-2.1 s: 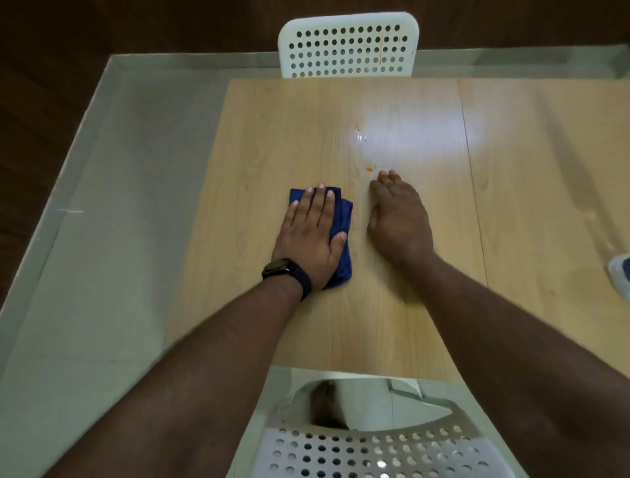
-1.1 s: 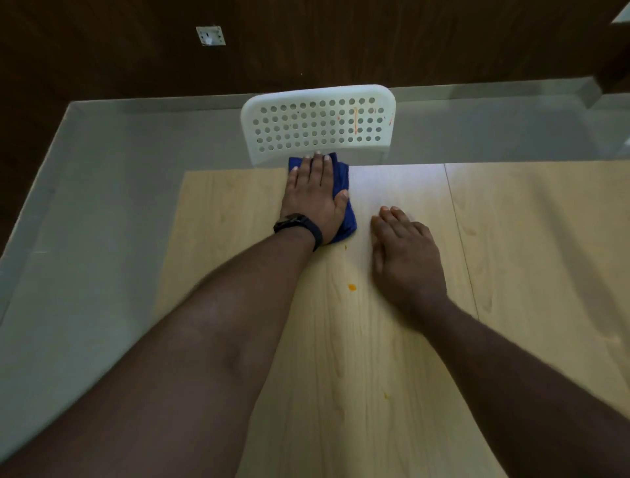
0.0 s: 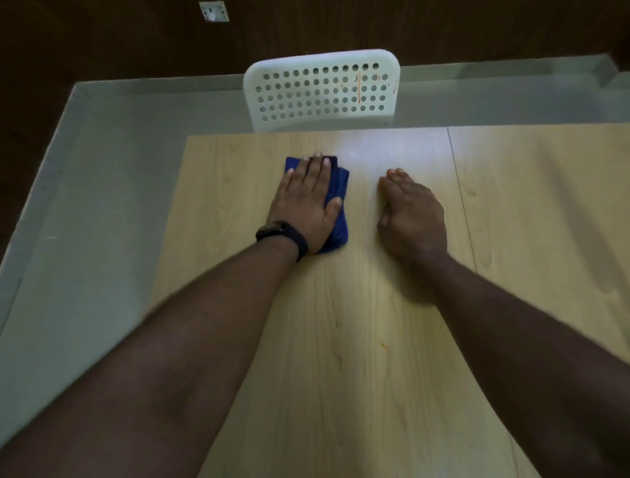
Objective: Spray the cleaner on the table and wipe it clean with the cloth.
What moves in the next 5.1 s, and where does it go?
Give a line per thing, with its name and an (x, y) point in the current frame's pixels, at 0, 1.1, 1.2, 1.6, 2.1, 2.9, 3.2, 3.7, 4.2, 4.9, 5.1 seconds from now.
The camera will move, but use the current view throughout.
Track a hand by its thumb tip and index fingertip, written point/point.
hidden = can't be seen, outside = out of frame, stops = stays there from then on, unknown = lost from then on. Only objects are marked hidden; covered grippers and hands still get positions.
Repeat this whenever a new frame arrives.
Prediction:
folded blue cloth: (320, 203) (345, 443) (320, 467) (379, 429) (343, 332) (374, 164) (381, 189) (411, 201) (432, 188) (434, 227) (432, 220)
left hand: (334, 197)/(320, 162) (364, 441)/(346, 378) (338, 464)/(322, 399) (402, 427)/(381, 366) (362, 326)/(339, 276) (393, 156)/(372, 125) (397, 182)/(390, 145) (430, 198)/(422, 160) (452, 182)/(440, 145) (457, 221)/(441, 181) (455, 214)/(442, 175)
right hand: (385, 203)/(386, 173) (415, 333)/(409, 294) (415, 336)/(409, 294) (415, 336)/(410, 295) (413, 313)/(407, 285) (426, 205)/(426, 181) (437, 203)/(443, 179) (475, 211)/(474, 181) (471, 216)/(474, 183) stops

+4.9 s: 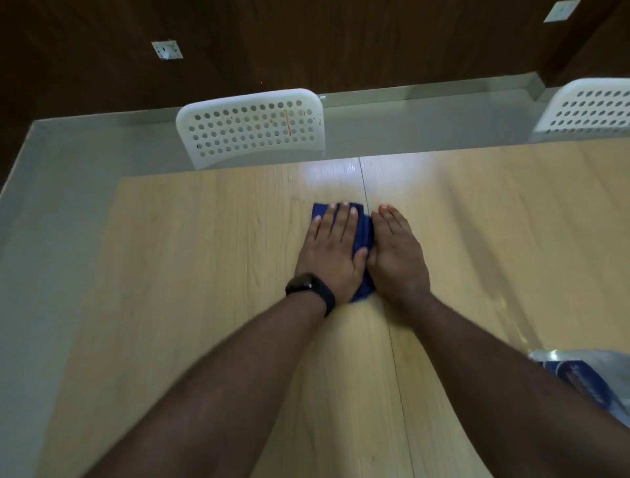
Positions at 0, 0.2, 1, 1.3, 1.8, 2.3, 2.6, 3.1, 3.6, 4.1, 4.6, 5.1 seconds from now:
folded blue cloth: (344, 251) (343, 244) (301, 281) (306, 342) (299, 342) (307, 359) (336, 275) (342, 262) (352, 360) (371, 396) (295, 387) (352, 434)
left hand: (361, 244)/(347, 208) (360, 238)/(349, 202) (313, 286)/(297, 247) (321, 356)/(298, 310) (313, 366)/(290, 321) (329, 378)/(304, 331) (360, 282)/(338, 245) (367, 267)/(349, 231) (382, 379)/(362, 329) (405, 428)/(381, 371) (324, 421)/(292, 369) (389, 473)/(363, 414)
right hand: (372, 239)/(377, 211) (374, 238)/(377, 212) (383, 343)/(381, 302) (383, 348)/(383, 311) (382, 348)/(384, 311) (384, 346)/(385, 309) (390, 344)/(390, 302) (405, 331)/(409, 298) (421, 325)/(419, 297) (410, 334)/(409, 304) (434, 424)/(430, 376) (434, 422)/(428, 376)

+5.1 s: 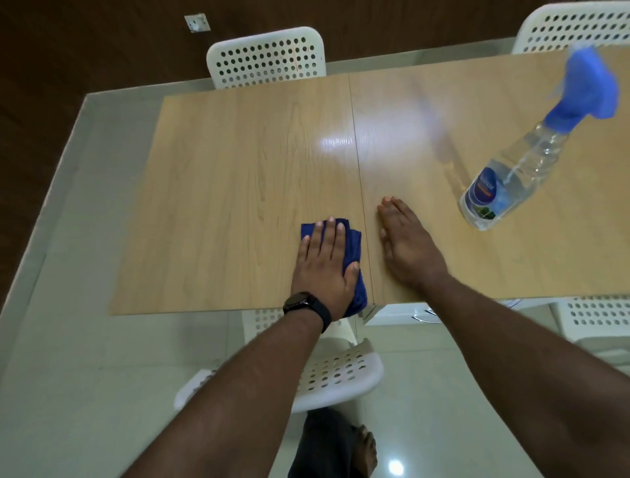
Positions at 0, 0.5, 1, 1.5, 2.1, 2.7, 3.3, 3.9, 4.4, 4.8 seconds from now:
folded blue cloth: (334, 267) (337, 261) (308, 262) stops
clear spray bottle with blue nozzle: (530, 161) (530, 161) (530, 161) (525, 153) (457, 133) (418, 106) (484, 113) (544, 120) (598, 179) outside
left hand: (351, 261)/(335, 225) (357, 248)/(339, 214) (411, 242)/(402, 193) (441, 232)/(426, 188) (408, 145)/(394, 112) (410, 128)/(382, 99) (458, 120)/(448, 86) (471, 121)/(472, 87) (523, 171)/(495, 129) (563, 243)/(526, 185)
right hand: (384, 228)/(384, 203) (383, 229)/(385, 203) (488, 221)/(486, 238) (507, 132)/(527, 109) (431, 88)/(429, 84) (382, 64)/(386, 69) (457, 60)/(457, 70) (527, 60)/(527, 69) (578, 118)/(572, 124) outside

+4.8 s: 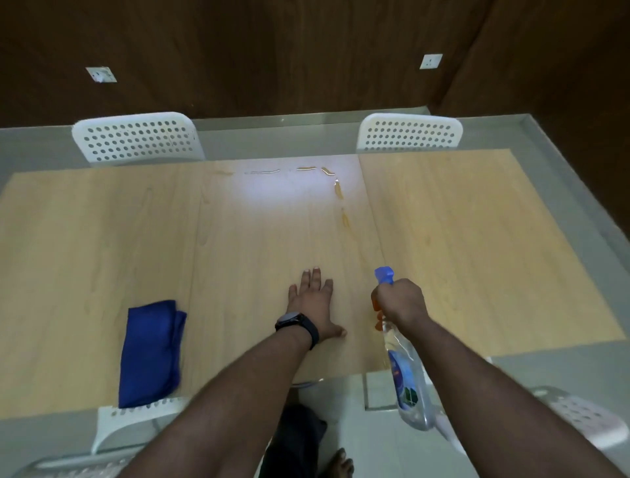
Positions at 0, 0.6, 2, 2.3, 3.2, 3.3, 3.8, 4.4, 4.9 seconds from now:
folded blue cloth: (152, 353) (152, 353) (152, 353) (152, 353) (152, 353) (152, 353) (152, 353) (152, 353) (184, 353)
clear spray bottle with blue nozzle: (402, 357) (377, 439) (293, 255) (330, 261) (372, 330) (374, 326) (354, 319) (279, 270) (151, 228)
left hand: (344, 329)/(327, 274) (305, 367)/(278, 316) (270, 258)/(241, 213) (284, 253)/(256, 207) (315, 313)/(280, 254) (320, 313)/(288, 254) (314, 312)/(281, 254) (238, 306)/(207, 267) (170, 311)/(151, 282)
right hand: (381, 303)/(380, 304) (337, 382)/(336, 384) (263, 207)/(267, 213) (306, 212)/(309, 217) (346, 276)/(345, 281) (355, 271)/(354, 275) (324, 272)/(324, 275) (257, 243)/(250, 242) (134, 217)/(118, 207)

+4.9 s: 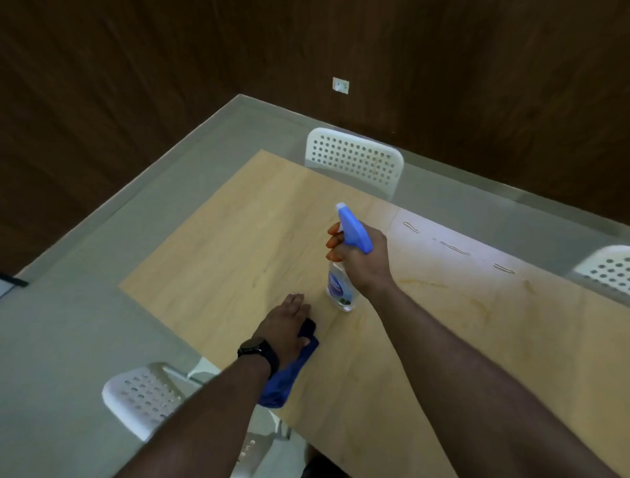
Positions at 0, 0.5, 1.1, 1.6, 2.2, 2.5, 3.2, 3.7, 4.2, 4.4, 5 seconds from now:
folded blue cloth: (289, 364) (288, 367) (290, 357) (321, 395) (317, 389) (317, 376) (311, 381) (333, 336) (328, 348) (330, 341) (321, 347)
clear spray bottle with blue nozzle: (344, 266) (316, 248) stops
left hand: (308, 334)/(307, 297) (307, 334)/(304, 299) (308, 345)/(305, 314) (343, 396)/(341, 358) (344, 402)/(335, 354) (338, 388)/(334, 346) (333, 389)/(327, 347) (352, 343)/(354, 309) (347, 353)/(348, 315) (351, 344)/(350, 308) (329, 308)/(315, 309)
right hand: (341, 254)/(335, 240) (310, 241)/(302, 225) (321, 297)/(335, 262) (369, 382)/(372, 355) (370, 382)/(377, 353) (370, 384)/(376, 356) (369, 384)/(376, 355) (369, 382)/(376, 353) (368, 366)/(372, 341) (370, 340)/(372, 318) (361, 315)/(368, 300)

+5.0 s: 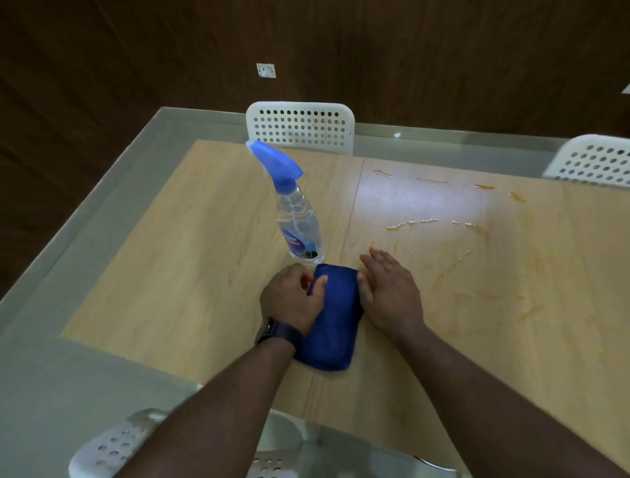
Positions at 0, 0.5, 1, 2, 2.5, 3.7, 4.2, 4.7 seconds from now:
folded blue cloth: (331, 317) (331, 317) (331, 317) (331, 317) (325, 311) (328, 280) (341, 250) (344, 230)
clear spray bottle with blue nozzle: (295, 212) (292, 211) (205, 227) (183, 238) stops
left hand: (324, 276)/(310, 282) (326, 253)/(294, 237) (252, 263)/(216, 254) (293, 294)/(280, 279) (336, 302)/(321, 268) (338, 271)/(329, 240) (351, 243)/(347, 214) (354, 221)/(347, 195)
right hand: (362, 272)/(364, 256) (341, 264)/(345, 248) (272, 268)/(278, 247) (306, 279)/(307, 258) (350, 277)/(350, 261) (358, 278)/(362, 256) (382, 235)/(382, 221) (388, 201)/(389, 188)

